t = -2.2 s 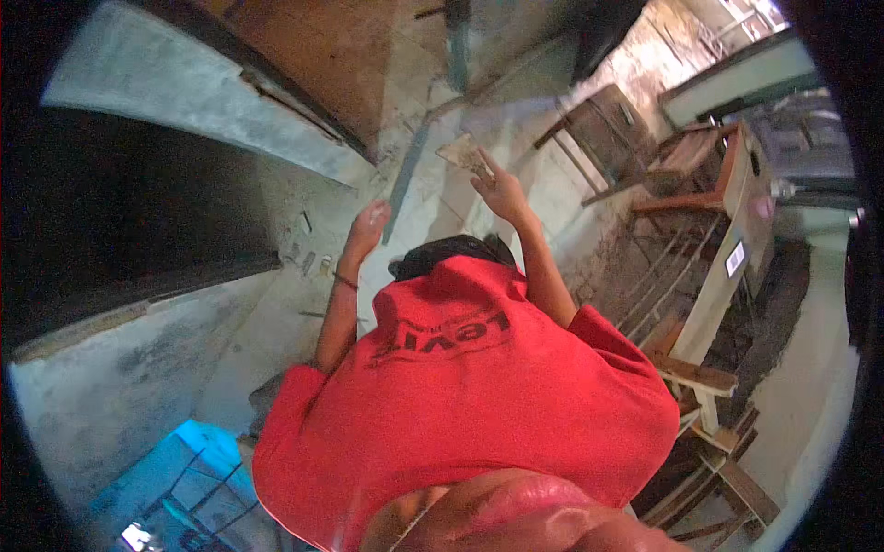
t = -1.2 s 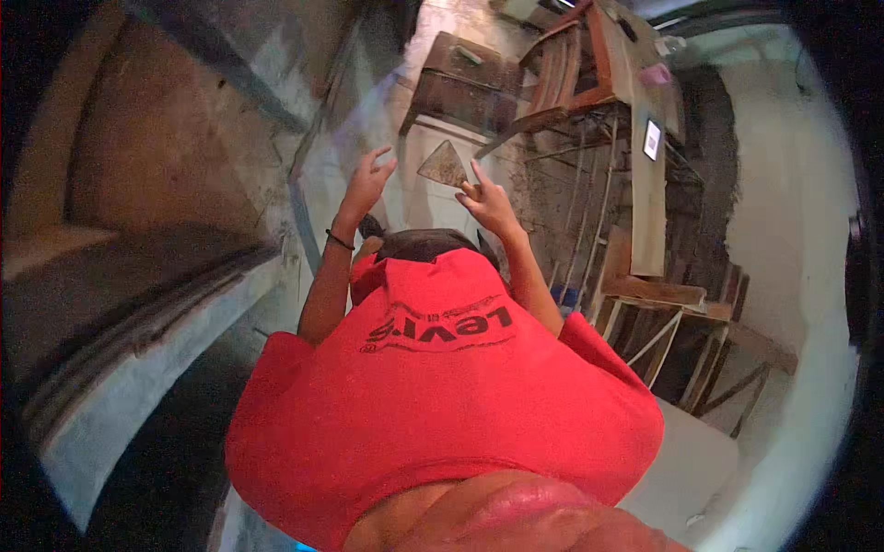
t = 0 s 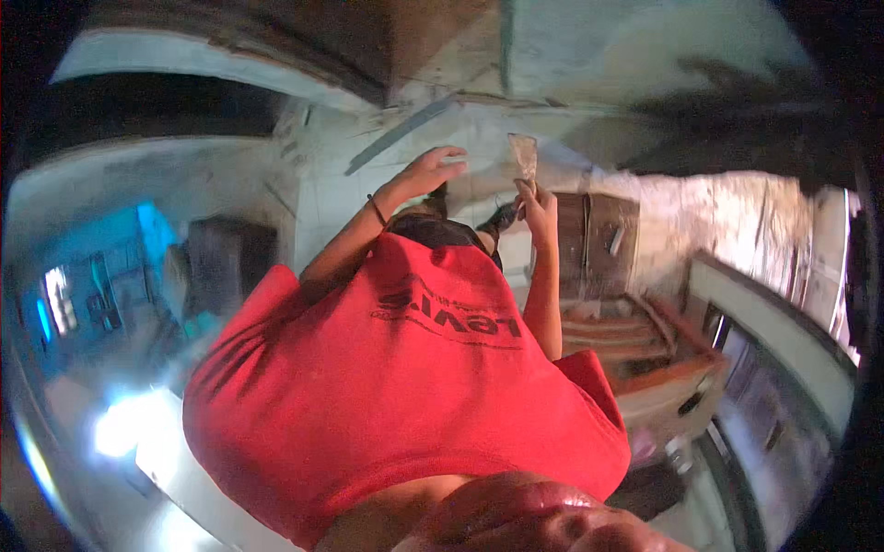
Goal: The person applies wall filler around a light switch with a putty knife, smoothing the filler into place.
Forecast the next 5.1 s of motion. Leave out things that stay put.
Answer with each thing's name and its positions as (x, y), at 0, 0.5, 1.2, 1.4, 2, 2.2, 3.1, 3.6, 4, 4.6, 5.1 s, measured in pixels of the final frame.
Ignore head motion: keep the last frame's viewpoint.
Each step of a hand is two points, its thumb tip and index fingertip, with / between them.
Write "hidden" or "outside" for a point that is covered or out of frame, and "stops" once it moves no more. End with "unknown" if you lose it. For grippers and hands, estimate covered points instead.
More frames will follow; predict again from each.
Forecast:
metal putty knife with wooden handle: (526, 166) (447, 138) (271, 157) (259, 149) (235, 135) (237, 132) (262, 134) (232, 76) (244, 67) (249, 65) (254, 71)
left hand: (463, 165)/(465, 154) (353, 177)/(361, 167) (251, 209)/(259, 203) (233, 218)/(244, 213) (193, 259)/(198, 231) (188, 242)/(196, 212) (197, 153)/(212, 132) (225, 89)/(245, 84) (237, 74)/(252, 75) (240, 69)/(255, 72) (247, 90)/(269, 82)
right hand: (520, 182)/(515, 189) (445, 150)/(436, 161) (273, 166)/(284, 177) (259, 154)/(272, 165) (238, 139)/(247, 148) (240, 136)/(248, 145) (260, 153)/(270, 154) (234, 91)/(246, 95) (246, 79)/(259, 78) (254, 72)/(265, 66) (258, 83)/(269, 77)

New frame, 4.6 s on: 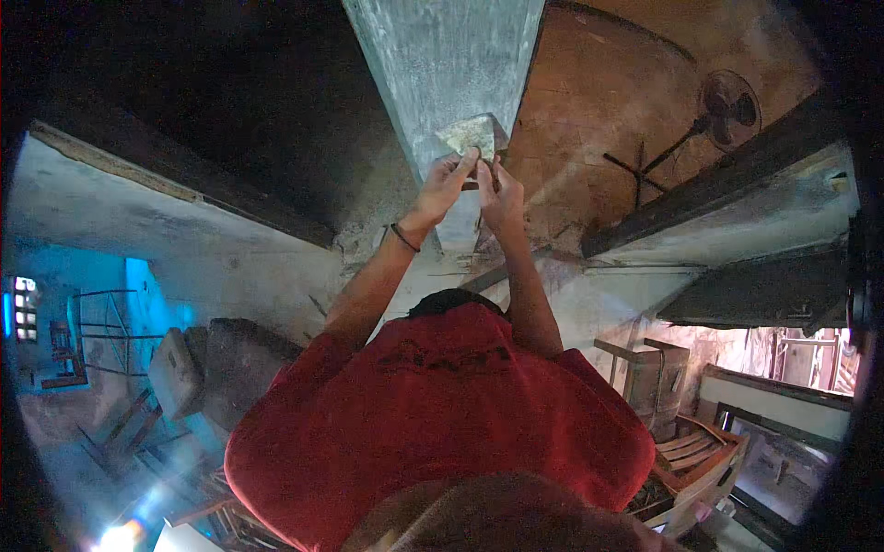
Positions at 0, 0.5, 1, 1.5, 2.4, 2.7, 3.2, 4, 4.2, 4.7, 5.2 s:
metal putty knife with wooden handle: (477, 150) (487, 166) (515, 221) (507, 193) (493, 279) (508, 334) (541, 412) (625, 459) (647, 453) (682, 456) (692, 467)
left hand: (474, 151)/(488, 167) (479, 189)/(496, 190) (405, 260)/(419, 249) (411, 261)/(427, 257) (417, 299)/(430, 294) (435, 327)/(449, 322) (498, 413)/(507, 402) (610, 471)/(608, 462) (637, 460)/(633, 456) (680, 454)/(670, 459) (693, 467)/(686, 468)
right hand: (482, 166)/(484, 163) (495, 188)/(496, 182) (520, 240)/(523, 233) (507, 208)/(513, 207) (498, 298)/(502, 294) (501, 357)/(505, 357) (529, 429)/(524, 428) (614, 472)/(606, 471) (639, 467)/(632, 464) (673, 465)/(664, 467) (672, 481)/(669, 477)

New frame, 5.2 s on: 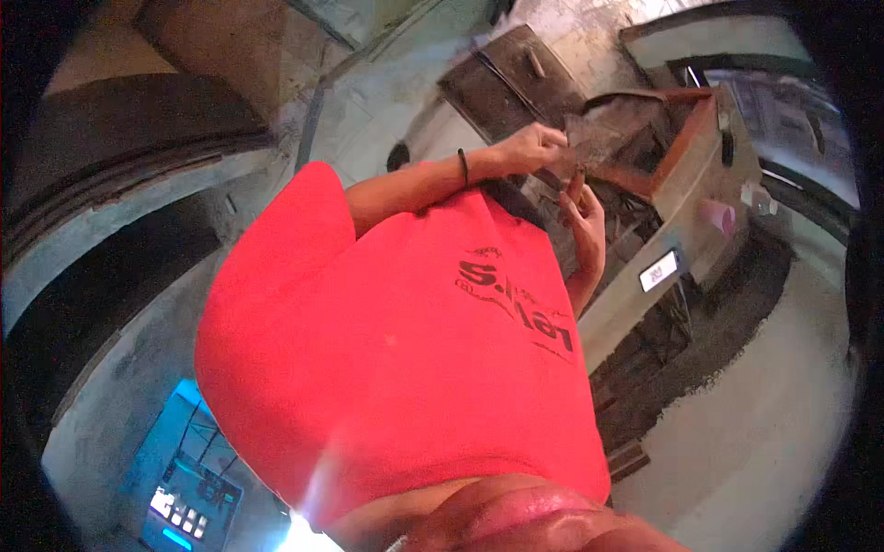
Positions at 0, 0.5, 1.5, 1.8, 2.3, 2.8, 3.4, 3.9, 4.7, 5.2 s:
metal putty knife with wooden handle: (583, 155) (625, 132) (583, 92) (528, 75) (368, 12) outside outside outside stops
left hand: (570, 156)/(568, 162) (619, 132)/(610, 141) (571, 86)/(572, 98) (515, 77)/(524, 78) (345, 48)/(352, 39) (260, 45)/(270, 39) unknown
right hand: (565, 192)/(563, 188) (632, 198)/(630, 178) (595, 126)/(582, 108) (547, 89)/(525, 91) (374, 22)/(378, 15) outside outside outside outside outside

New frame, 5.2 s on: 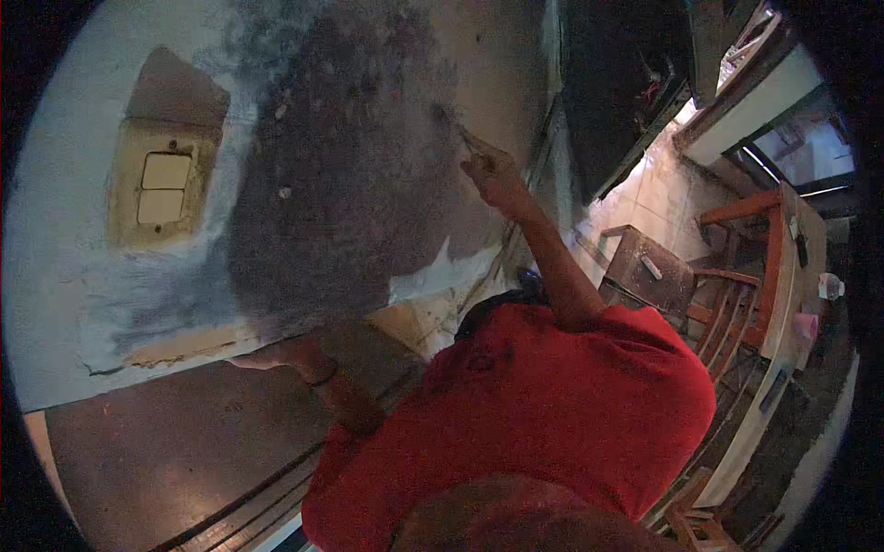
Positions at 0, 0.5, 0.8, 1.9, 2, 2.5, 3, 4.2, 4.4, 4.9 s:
metal putty knife with wooden handle: (456, 128) (460, 118) (458, 116) (468, 84) (468, 95) (479, 167) (487, 215) (461, 331) (393, 299) (281, 304)
right hand: (467, 154)/(466, 121) (465, 153)/(465, 120) (467, 147)/(467, 123) (470, 135)/(467, 108) (470, 134)/(469, 105) (487, 202)/(484, 193) (485, 249)/(480, 229) (482, 344)/(467, 318) (421, 293)/(392, 270) (327, 314)/(295, 315)

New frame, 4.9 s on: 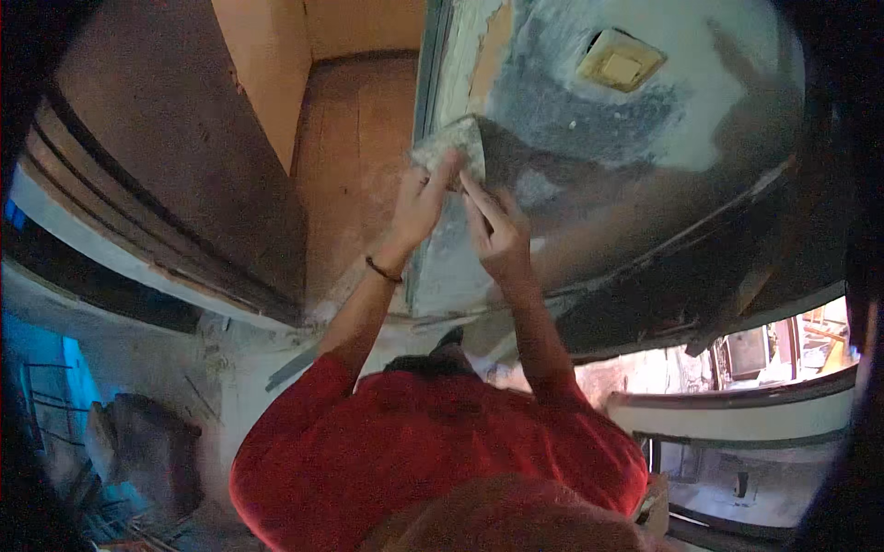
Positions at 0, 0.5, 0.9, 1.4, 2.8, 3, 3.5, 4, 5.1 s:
metal putty knife with wooden handle: (459, 160) (452, 168) (448, 161) (461, 163) (481, 52) (485, 67) (484, 72) (479, 74) (509, 61)
left hand: (450, 160)/(458, 174) (446, 159)/(459, 173) (447, 148)/(448, 172) (454, 156)/(458, 179) (499, 45)/(528, 60) (494, 53)/(519, 61) (499, 58)/(521, 66) (486, 52)/(517, 68) (516, 46)/(516, 57)
right hand: (472, 203)/(468, 177) (465, 194)/(466, 195) (458, 186)/(454, 206) (471, 194)/(466, 203) (512, 114)/(519, 54) (515, 115)/(520, 62) (518, 125)/(518, 73) (511, 125)/(512, 70) (518, 124)/(534, 71)

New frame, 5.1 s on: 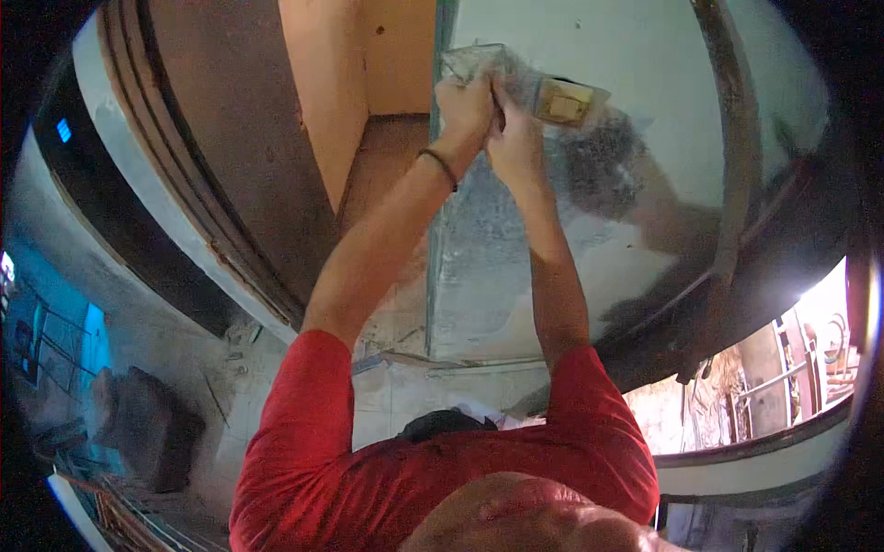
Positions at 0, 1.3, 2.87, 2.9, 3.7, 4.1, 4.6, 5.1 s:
metal putty knife with wooden handle: (479, 73) (487, 73) (499, 271) (505, 291) (573, 243) (570, 237) (574, 240) (580, 238)
left hand: (486, 66)/(489, 74) (489, 50)/(495, 63) (472, 272)/(475, 254) (466, 292)/(472, 274) (581, 248)/(572, 234) (578, 244)/(566, 239) (581, 242)/(572, 238) (588, 245)/(578, 241)
right hand: (483, 107)/(493, 77) (500, 94)/(502, 70) (493, 281)/(500, 260) (495, 306)/(504, 285) (548, 260)/(566, 248) (552, 246)/(557, 241) (560, 247)/(569, 241) (568, 251)/(581, 244)

